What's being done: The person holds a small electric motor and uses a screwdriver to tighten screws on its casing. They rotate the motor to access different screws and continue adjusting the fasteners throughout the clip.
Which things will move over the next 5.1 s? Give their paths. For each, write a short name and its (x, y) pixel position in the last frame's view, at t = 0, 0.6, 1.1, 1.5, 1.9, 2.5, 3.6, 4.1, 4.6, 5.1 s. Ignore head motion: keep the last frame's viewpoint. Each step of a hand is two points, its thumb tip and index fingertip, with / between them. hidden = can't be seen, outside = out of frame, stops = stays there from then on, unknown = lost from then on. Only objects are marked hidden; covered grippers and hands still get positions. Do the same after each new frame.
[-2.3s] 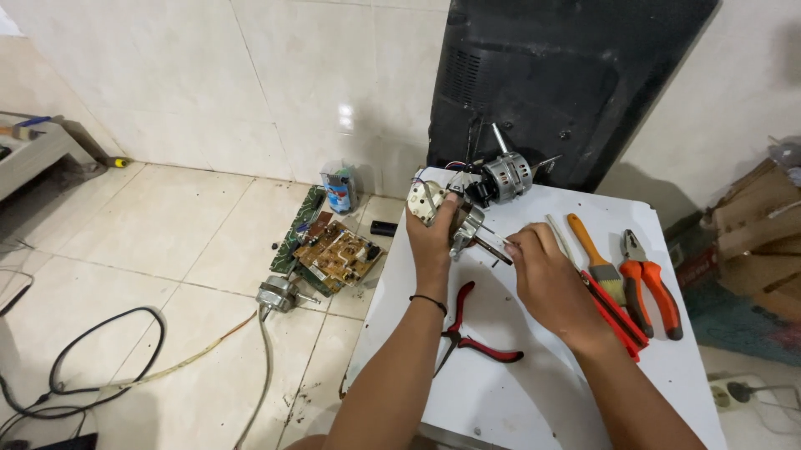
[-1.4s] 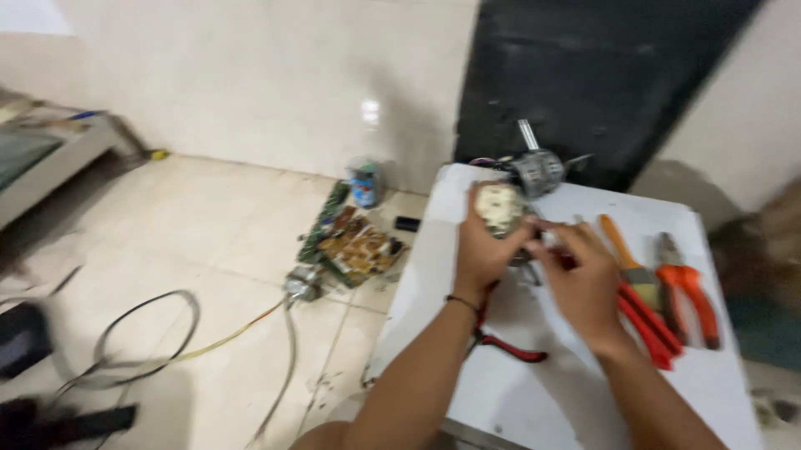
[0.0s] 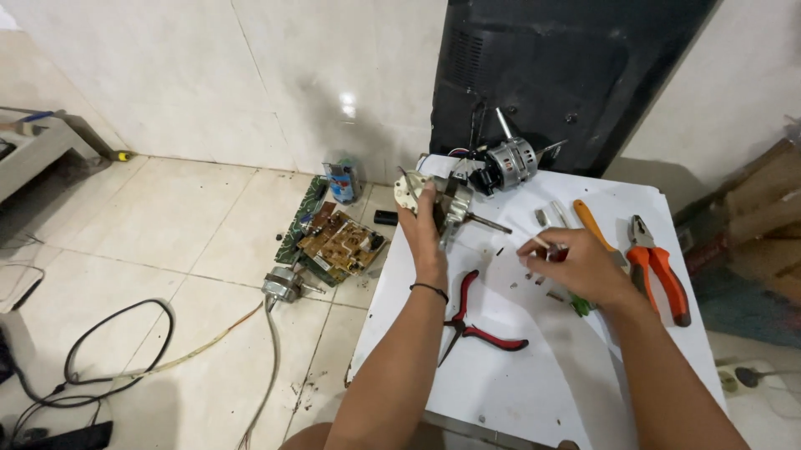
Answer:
small metal motor with cream gearbox: (443, 202) (471, 198) (475, 195) (461, 201) (445, 203) (443, 208) (442, 209) (445, 207) (456, 205) (460, 201)
screwdriver with dark red handle: (543, 245) (535, 240) (535, 240) (517, 247) (499, 235) (489, 254) (492, 264) (479, 243) (496, 259) (487, 236)
left hand: (438, 178)/(402, 181) (463, 179)/(437, 182) (476, 176)/(443, 172) (453, 175)/(412, 172) (431, 180)/(403, 169) (428, 184)/(411, 177) (433, 188)/(419, 176) (431, 188)/(417, 174) (454, 185)/(425, 172) (465, 186)/(429, 169)
right hand: (528, 264)/(523, 254) (513, 237)/(509, 263) (526, 234)/(521, 224) (510, 241)/(502, 231) (503, 243)/(487, 229) (494, 253)/(475, 257) (493, 260)/(471, 266) (500, 254)/(479, 234) (498, 256)/(472, 253) (495, 251)/(479, 247)

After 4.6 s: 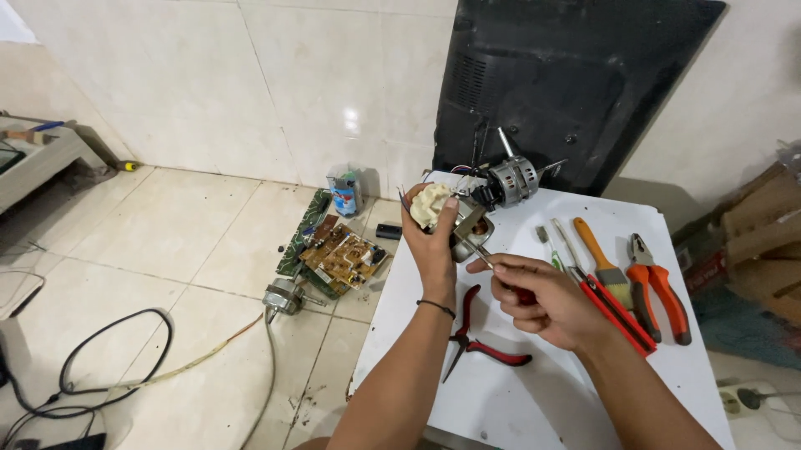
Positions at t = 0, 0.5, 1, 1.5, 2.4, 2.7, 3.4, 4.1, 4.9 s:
screwdriver with dark red handle: (498, 273) (489, 250) (496, 261) (491, 257) (491, 259) (490, 255) stops
right hand: (500, 269)/(474, 266) (497, 265)/(482, 260) (501, 262)/(476, 257) (494, 261)/(475, 262) (499, 261)/(472, 262) (493, 259)/(472, 266) (491, 263)/(484, 273) (507, 261)/(503, 255) (509, 261)/(504, 249)

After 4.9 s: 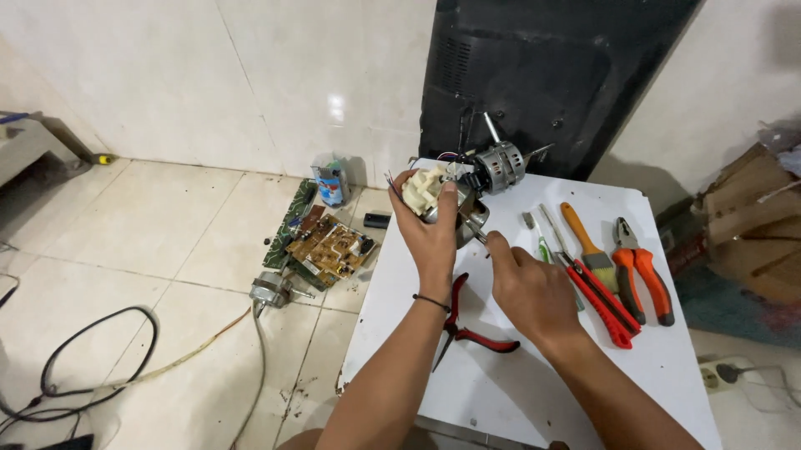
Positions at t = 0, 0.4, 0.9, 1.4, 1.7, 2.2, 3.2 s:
small metal motor with cream gearbox: (457, 204) (449, 202) (450, 204) (443, 200) stops
screwdriver with dark red handle: (483, 239) (489, 256) (490, 243) (492, 235) (494, 233) (497, 228) (512, 230)
left hand: (457, 181)/(421, 171) (439, 181)/(415, 174) (446, 179)/(415, 170) (444, 187)/(407, 171) (447, 186)/(411, 170) stops
right hand: (499, 248)/(494, 236) (488, 253)/(490, 281) (492, 252)/(483, 255) (503, 245)/(486, 233) (504, 248)/(485, 231) (508, 240)/(498, 223) (515, 235)/(500, 222)

